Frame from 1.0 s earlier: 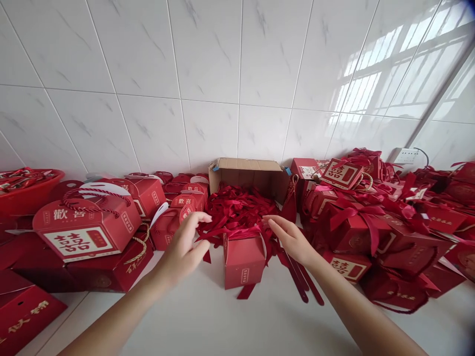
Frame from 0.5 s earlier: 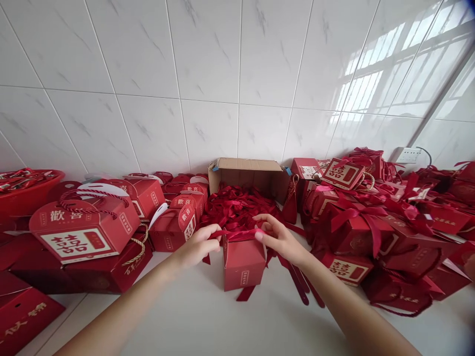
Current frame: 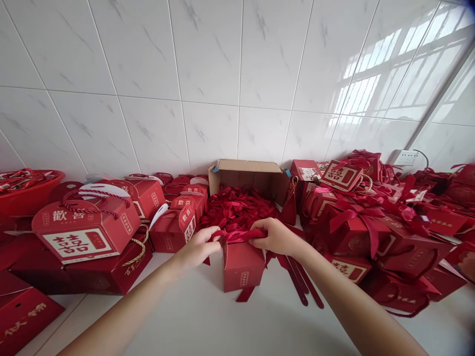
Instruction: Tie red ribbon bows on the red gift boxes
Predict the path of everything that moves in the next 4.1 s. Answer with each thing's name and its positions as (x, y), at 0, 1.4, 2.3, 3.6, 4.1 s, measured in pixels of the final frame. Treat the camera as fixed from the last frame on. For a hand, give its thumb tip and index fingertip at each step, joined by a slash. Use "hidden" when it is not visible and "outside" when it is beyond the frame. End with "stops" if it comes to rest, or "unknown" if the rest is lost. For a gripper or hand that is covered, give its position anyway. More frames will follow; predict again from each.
red satin ribbon: (239, 236) (241, 237) (249, 244) (244, 245) (239, 247)
left hand: (222, 248)/(216, 244) (227, 244)/(223, 241) (220, 245)/(211, 250) (224, 244)/(220, 243) (234, 250)/(227, 241)
right hand: (254, 243)/(254, 243) (257, 227)/(260, 229) (276, 240)/(279, 243) (274, 238)/(272, 244) (253, 247)/(261, 258)

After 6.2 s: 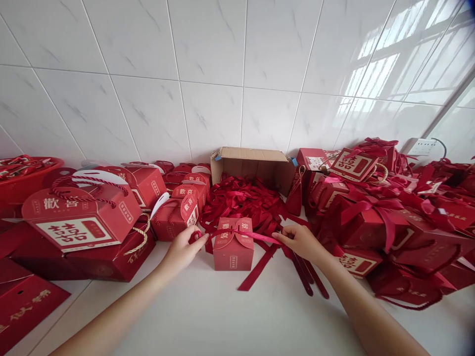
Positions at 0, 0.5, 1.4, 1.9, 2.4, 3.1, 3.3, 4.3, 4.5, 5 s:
small red gift box: (233, 245) (233, 247) (243, 269) (243, 267) (243, 268) (244, 272) stops
red satin ribbon: (239, 232) (234, 232) (265, 243) (247, 237) (242, 239) (236, 240) (244, 226) (239, 246) stops
left hand: (211, 234)/(200, 239) (231, 227)/(222, 224) (241, 249)/(235, 241) (239, 227)/(235, 217) (228, 245)/(227, 229) (235, 243)/(218, 256) (250, 216)/(253, 224) (237, 245)/(235, 245) (237, 244)/(236, 245) (238, 244)/(240, 245)
right hand: (273, 231)/(289, 243) (246, 234)/(254, 241) (271, 240)/(265, 243) (248, 243)/(244, 240) (245, 239)/(242, 246) (242, 240)/(244, 244) (239, 248)/(241, 253) (239, 251)/(237, 245) (244, 246)/(240, 248) (242, 247)/(244, 262)

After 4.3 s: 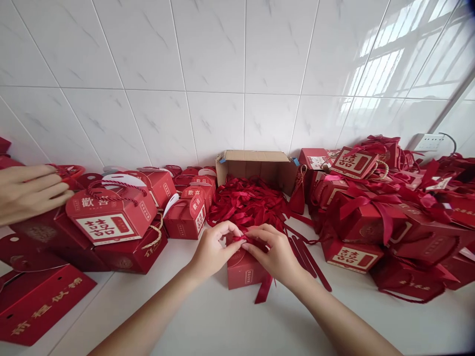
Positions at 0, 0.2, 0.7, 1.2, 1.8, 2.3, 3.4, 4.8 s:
red satin ribbon: (243, 239) (245, 239) (246, 241) (246, 233) (256, 248) (256, 248) (254, 255) (256, 257)
left hand: (242, 239)/(240, 239) (241, 238)/(241, 239) (243, 238)/(244, 239) (244, 241)/(242, 242) (246, 235)/(248, 239) (246, 238)/(247, 240) (240, 238)/(247, 238) (245, 250)/(245, 245)
right hand: (244, 244)/(242, 239) (247, 240)/(245, 242) (246, 240)/(248, 254) (246, 237)/(242, 240) (257, 241)/(246, 243) (251, 239)/(253, 231) (256, 251)/(241, 256) (256, 253)/(241, 261)

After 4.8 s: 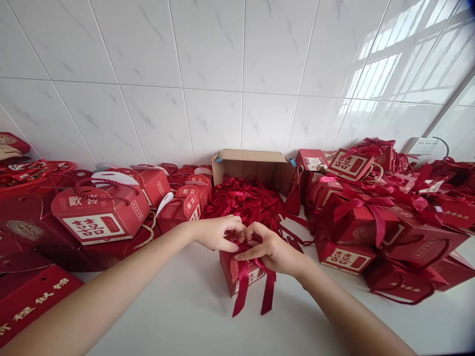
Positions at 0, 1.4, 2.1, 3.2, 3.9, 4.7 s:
red satin ribbon: (249, 259) (249, 259) (250, 252) (250, 250) (245, 247) (246, 247)
left hand: (238, 251)/(239, 246) (246, 240)/(232, 238) (250, 242)/(233, 241) (246, 241)/(236, 246) (249, 241)/(230, 244) (246, 238)/(227, 246)
right hand: (249, 255)/(234, 262) (249, 250)/(235, 261) (253, 238)/(252, 231) (254, 241)/(266, 243) (254, 240)/(264, 245) (254, 241)/(262, 246)

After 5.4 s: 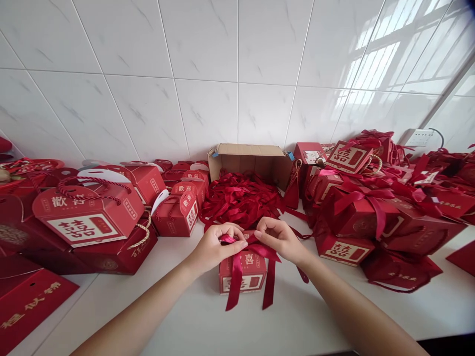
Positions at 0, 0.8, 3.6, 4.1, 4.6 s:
dark red gift box with cord handle: (416, 232) (416, 232) (416, 232) (407, 216) (453, 256)
left hand: (246, 243)/(232, 248) (250, 247)/(230, 252) (236, 227)/(232, 233) stops
right hand: (255, 232)/(264, 240) (253, 231)/(264, 241) (438, 180)/(443, 179) (383, 223)/(412, 203) (443, 260)/outside

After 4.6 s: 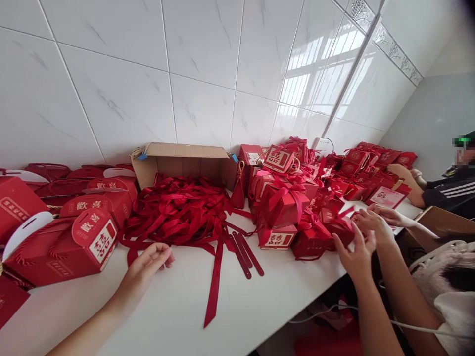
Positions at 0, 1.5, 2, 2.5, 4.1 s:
red hexagonal gift box with satin bow: (284, 207) (346, 209) (331, 199) stops
right hand: (335, 235)/(354, 223) (329, 212)/(366, 202) unknown

